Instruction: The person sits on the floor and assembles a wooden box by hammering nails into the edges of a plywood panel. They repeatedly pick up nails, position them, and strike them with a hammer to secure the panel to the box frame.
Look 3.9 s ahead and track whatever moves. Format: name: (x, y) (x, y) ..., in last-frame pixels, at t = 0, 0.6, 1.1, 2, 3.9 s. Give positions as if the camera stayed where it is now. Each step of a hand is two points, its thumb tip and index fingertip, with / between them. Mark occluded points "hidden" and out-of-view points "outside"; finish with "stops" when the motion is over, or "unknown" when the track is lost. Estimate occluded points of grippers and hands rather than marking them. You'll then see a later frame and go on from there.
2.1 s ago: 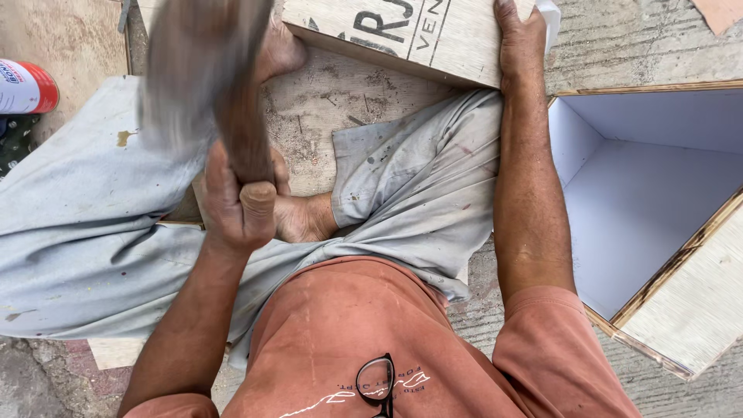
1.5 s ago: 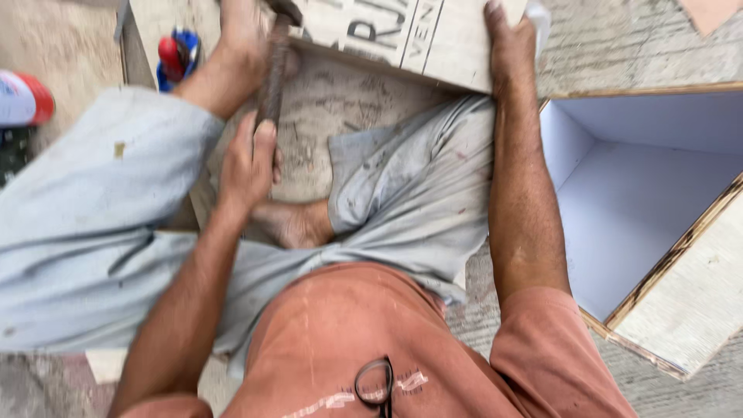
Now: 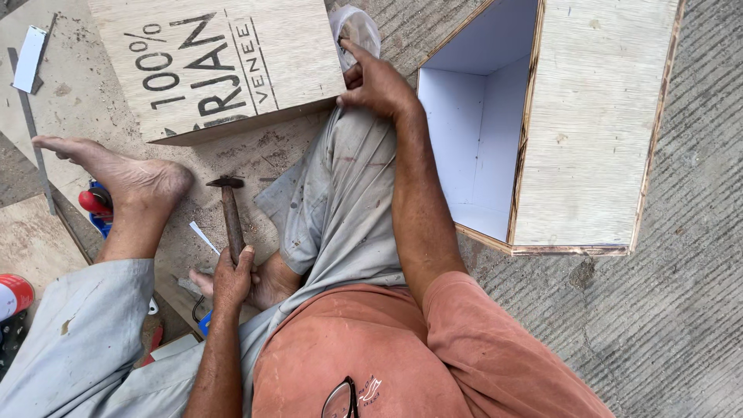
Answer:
plywood box with black printed lettering: (221, 58) (138, 79) (144, 100) stops
left hand: (249, 248)/(247, 255) (244, 247)/(240, 250) (247, 242)/(235, 239) (253, 241)/(241, 240) (254, 241)/(241, 242)
right hand: (338, 98)/(347, 34) (238, 153)/(237, 82) (336, 40)/(330, 37) (334, 22)/(331, 15) unknown

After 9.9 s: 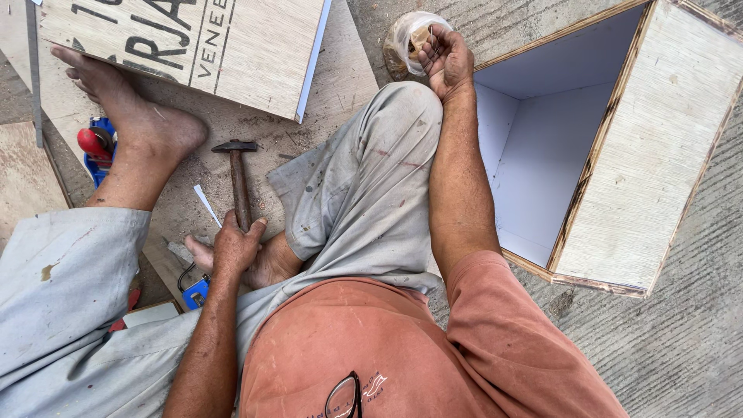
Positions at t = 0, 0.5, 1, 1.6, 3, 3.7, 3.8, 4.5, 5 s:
small nail: hidden hidden hidden hidden (423, 48) (417, 17) (372, 33) (284, 101) (285, 102)
right hand: (446, 17)/(429, 14) (420, 30)/(417, 25) (396, 33)/(392, 30) (407, 23)/(402, 19) (421, 23)/(424, 10) (410, 16)/outside (372, 30)/outside (281, 99)/(276, 69) (282, 101)/(278, 70)

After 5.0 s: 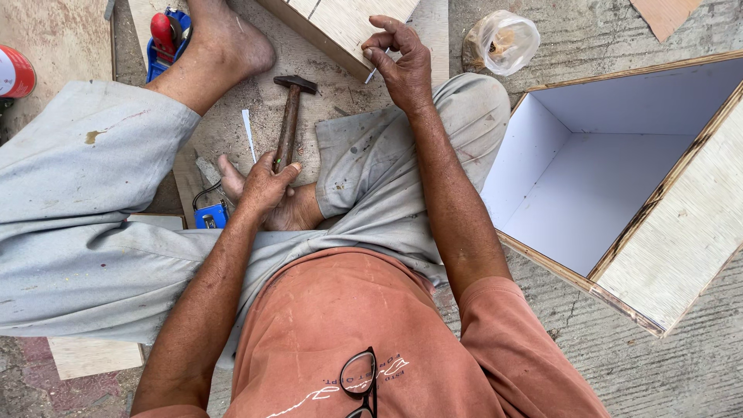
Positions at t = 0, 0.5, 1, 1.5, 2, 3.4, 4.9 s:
wooden-handled hammer: (288, 121) (314, 108) (337, 99) (332, 92) (290, 127) (306, 118) (320, 99)
plywood box with black printed lettering: (339, 23) (339, 23) (339, 23) (339, 23) (343, 28) (357, 64) (360, 54)
left hand: (298, 166)/(287, 156) (313, 180)/(295, 142) (328, 159)/(307, 123) (319, 163)/(300, 124) (290, 179)/(273, 152) (305, 177)/(286, 145) (312, 164)/(292, 125)
right hand: (361, 49)/(371, 15) (361, 54)/(378, 12) (359, 59)/(378, 13) (362, 57)/(376, 14) (358, 78)/(412, 38) (365, 69)/(385, 57) (358, 74)/(388, 51)

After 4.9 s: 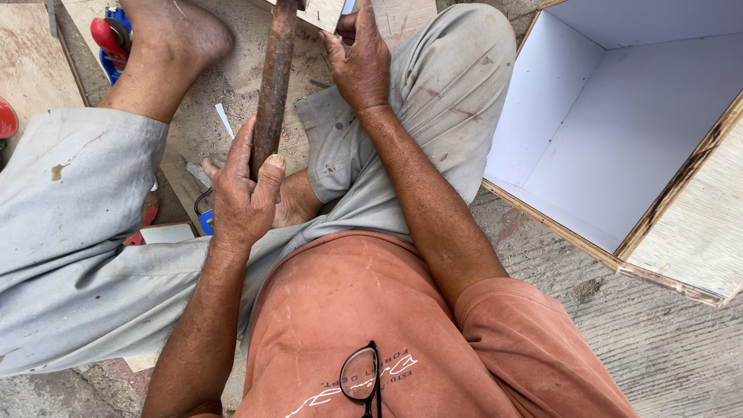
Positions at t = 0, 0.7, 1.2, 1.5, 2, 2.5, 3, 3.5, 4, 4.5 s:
wooden-handled hammer: (275, 81) (250, 107) (218, 153) (239, 61) (250, 82) (258, 69) (199, 77) (214, 84) (253, 66) (247, 88)
plywood box with black printed lettering: (316, 10) (315, 5) outside outside outside outside outside outside outside outside
left hand: (282, 159)/(253, 118) (268, 186)/(232, 128) (258, 188)/(230, 140) (259, 157)/(216, 105) (260, 174)/(223, 125) (253, 162)/(226, 112) (233, 163)/(199, 115) (237, 182)/(192, 127) (251, 144)/(228, 108) (257, 150)/(235, 106)

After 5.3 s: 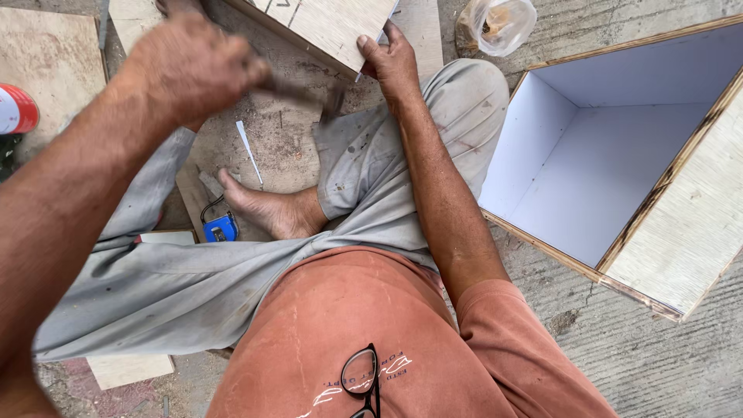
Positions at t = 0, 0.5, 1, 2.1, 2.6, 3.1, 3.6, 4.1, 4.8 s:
wooden-handled hammer: (282, 89) (295, 84) (296, 103) (294, 140) stops
plywood box with black printed lettering: (319, 26) (320, 15) (316, 12) outside stops
small nail: hidden hidden hidden hidden hidden hidden (494, 78) (439, 40) (308, 2)
left hand: (210, 94)/(250, 74) (237, 81)/(267, 66) (250, 118)/(265, 84) (290, 184)/(273, 160) (291, 182)/(273, 157) (292, 182)/(273, 157) (290, 181)/(275, 164) stops
right hand: (356, 30)/(381, 6) (359, 29)/(381, 8) (360, 28)/(376, 12) (469, 4)/outside (474, 4)/outside outside (497, 80)/(500, 68) (435, 49)/(443, 24) outside

